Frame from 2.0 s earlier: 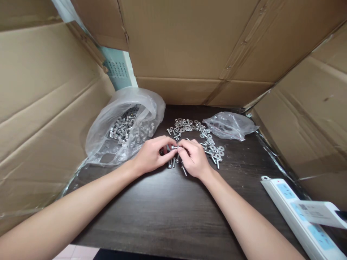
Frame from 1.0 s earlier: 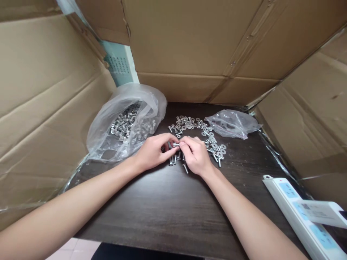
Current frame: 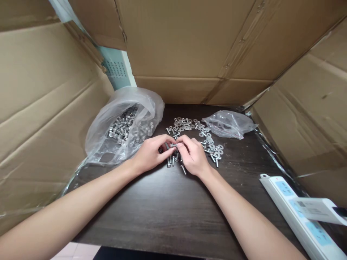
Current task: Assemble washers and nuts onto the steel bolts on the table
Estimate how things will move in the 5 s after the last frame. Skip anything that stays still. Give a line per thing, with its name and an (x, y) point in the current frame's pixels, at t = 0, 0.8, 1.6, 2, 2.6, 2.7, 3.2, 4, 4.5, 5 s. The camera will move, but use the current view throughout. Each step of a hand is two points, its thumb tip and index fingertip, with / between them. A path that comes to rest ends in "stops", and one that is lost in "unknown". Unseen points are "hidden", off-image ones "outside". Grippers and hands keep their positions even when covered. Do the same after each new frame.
right hand: (179, 144)/(176, 147) (178, 145)/(176, 149) (178, 145)/(177, 150) (178, 145)/(178, 151) (178, 146)/(176, 148) (178, 145)/(177, 150) (178, 146)/(176, 149) (177, 145)/(177, 152) (178, 147)/(179, 153) (179, 147)/(181, 153)

